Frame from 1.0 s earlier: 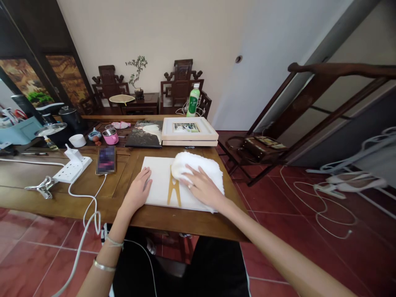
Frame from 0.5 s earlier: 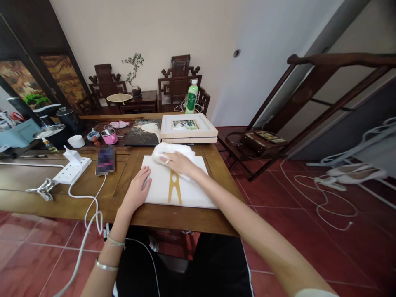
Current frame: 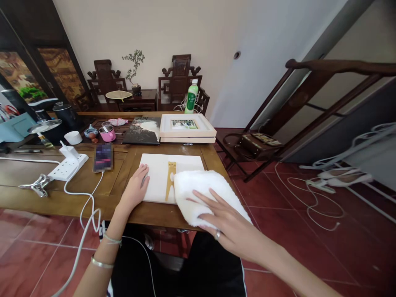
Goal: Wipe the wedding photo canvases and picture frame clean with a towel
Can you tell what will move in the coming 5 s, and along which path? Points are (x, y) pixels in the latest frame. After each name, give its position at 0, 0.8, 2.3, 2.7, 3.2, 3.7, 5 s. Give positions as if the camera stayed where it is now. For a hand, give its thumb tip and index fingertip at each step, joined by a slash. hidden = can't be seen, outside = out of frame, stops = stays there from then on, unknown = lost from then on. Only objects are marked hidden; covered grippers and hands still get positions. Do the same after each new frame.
white fluffy towel: (209, 196) (209, 191) (200, 161) (211, 198) (200, 164) (204, 176) (205, 168)
right hand: (203, 223)/(195, 224) (198, 212)/(190, 213) (188, 170)/(185, 168) (211, 227)/(203, 233) (188, 175)/(185, 172) (194, 192)/(189, 189) (194, 182)/(189, 180)

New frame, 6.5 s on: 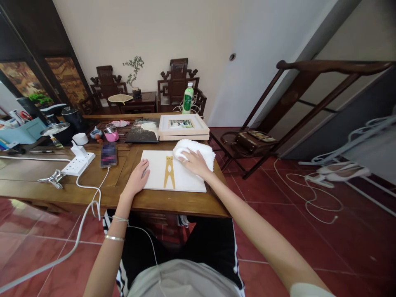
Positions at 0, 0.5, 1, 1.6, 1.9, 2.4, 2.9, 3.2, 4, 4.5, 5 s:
white fluffy towel: (194, 154) (178, 180) (181, 156) (181, 161) (174, 162) (183, 170) (164, 174) (174, 171) (189, 152) (200, 181) (194, 155)
left hand: (149, 170)/(150, 162) (149, 171)/(151, 163) (149, 171)/(151, 163) (149, 171)/(151, 163) (147, 168)/(150, 162) (148, 171)/(151, 164) (139, 165)/(145, 157) (150, 169)/(152, 164) stops
right hand: (180, 157)/(178, 156) (180, 201)/(171, 204) (169, 163)/(164, 160) (173, 172)/(167, 172) (162, 175)/(156, 172) (176, 183)/(169, 181) (155, 193)/(148, 193) (169, 184)/(163, 184) (178, 153)/(176, 153) (195, 198)/(189, 199) (185, 162)/(181, 160)

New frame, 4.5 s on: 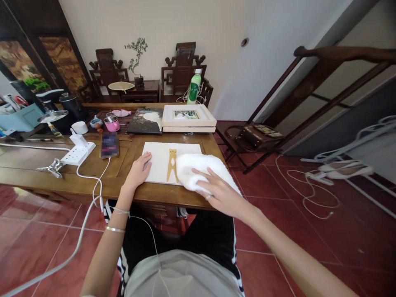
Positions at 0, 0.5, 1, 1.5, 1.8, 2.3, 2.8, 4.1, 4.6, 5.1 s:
white fluffy towel: (205, 174) (199, 147) (204, 171) (202, 157) (205, 180) (199, 145) (206, 179) (183, 150) (179, 164) (167, 166)
left hand: (151, 162)/(154, 156) (151, 163)/(154, 156) (151, 163)/(154, 156) (151, 162)/(154, 156) (152, 163)/(155, 156) (152, 162)/(155, 156) (151, 163)/(154, 156) (152, 162)/(154, 156) (152, 162)/(154, 156) (141, 152)/(147, 145)
right hand: (199, 191)/(193, 192) (189, 154)/(185, 152) (200, 186)/(195, 188) (192, 168)/(187, 167) (206, 203)/(198, 206) (187, 151)/(184, 150) (203, 194)/(194, 193) (169, 158)/(164, 153) (172, 179)/(164, 176) (158, 184)/(147, 180)

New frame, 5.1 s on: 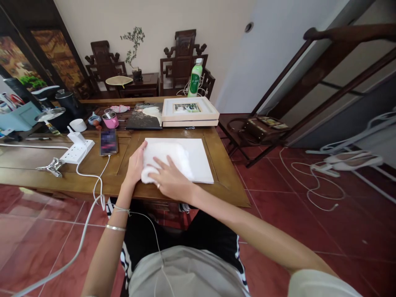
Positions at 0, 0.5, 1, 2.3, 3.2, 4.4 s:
white fluffy towel: (167, 163) (176, 145) (165, 139) (204, 163) (200, 139) (210, 178)
left hand: (140, 149)/(146, 142) (151, 156)/(155, 153) stops
right hand: (158, 181)/(148, 177) (168, 153)/(162, 151) (154, 141)/(153, 141) (197, 174)/(190, 175) (189, 143)/(184, 142) (204, 199)/(195, 200)

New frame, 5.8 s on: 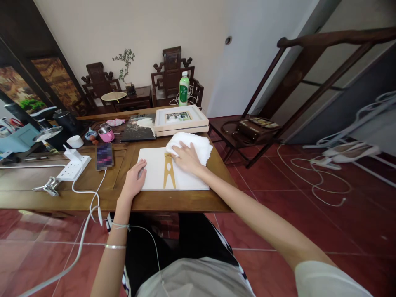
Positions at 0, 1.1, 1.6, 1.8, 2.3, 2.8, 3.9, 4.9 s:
white fluffy towel: (189, 148) (157, 158) (190, 165) (199, 149) (206, 179) (192, 144) (205, 168) (232, 188)
white wedding portrait canvas with yellow stand: (171, 168) (171, 168) (171, 168) (171, 168) (171, 168) (171, 168) (169, 166) (203, 152)
left hand: (146, 170)/(149, 164) (138, 164)/(138, 154) (146, 168)/(149, 163) (148, 170)/(150, 163) (147, 170)/(149, 163) (147, 170)/(150, 163) (140, 163)/(144, 160) (154, 183)/(144, 170)
right hand: (175, 155)/(170, 152) (152, 176)/(143, 174) (196, 183)/(185, 184) (191, 162)/(184, 158) (209, 203)/(193, 204) (183, 153)/(177, 149) (198, 183)/(188, 181) (215, 157)/(216, 152)

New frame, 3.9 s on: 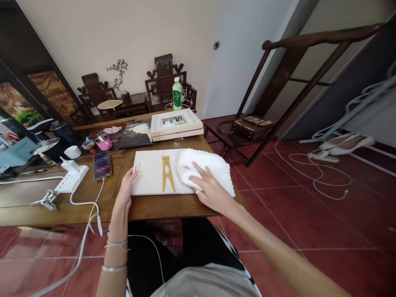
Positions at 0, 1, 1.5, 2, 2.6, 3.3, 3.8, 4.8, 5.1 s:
white fluffy towel: (204, 171) (232, 189) (227, 176) (203, 175) (205, 179) stops
white wedding portrait canvas with yellow stand: (167, 172) (198, 156) (175, 182) (137, 176) (133, 179) (122, 154) (129, 139) (136, 132) (136, 132)
dark wedding photo canvas: (136, 134) (136, 134) (136, 134) (136, 134) (136, 136) (124, 125) (124, 122) (126, 125) (131, 125)
left hand: (138, 170)/(142, 166) (152, 190)/(142, 177) (157, 206)/(161, 196) (130, 196)/(135, 197) (126, 196)/(127, 194) (118, 166)/(117, 163) (133, 153)/(129, 155) (125, 120)/(132, 125) (132, 128)/(131, 125)
right hand: (197, 187)/(187, 186) (210, 160)/(211, 155) (203, 166)/(205, 166) (191, 184)/(180, 181) (143, 151)/(138, 142) (134, 127)/(136, 126) (134, 122)/(135, 122) (135, 128)/(135, 128) (139, 127)/(135, 125)

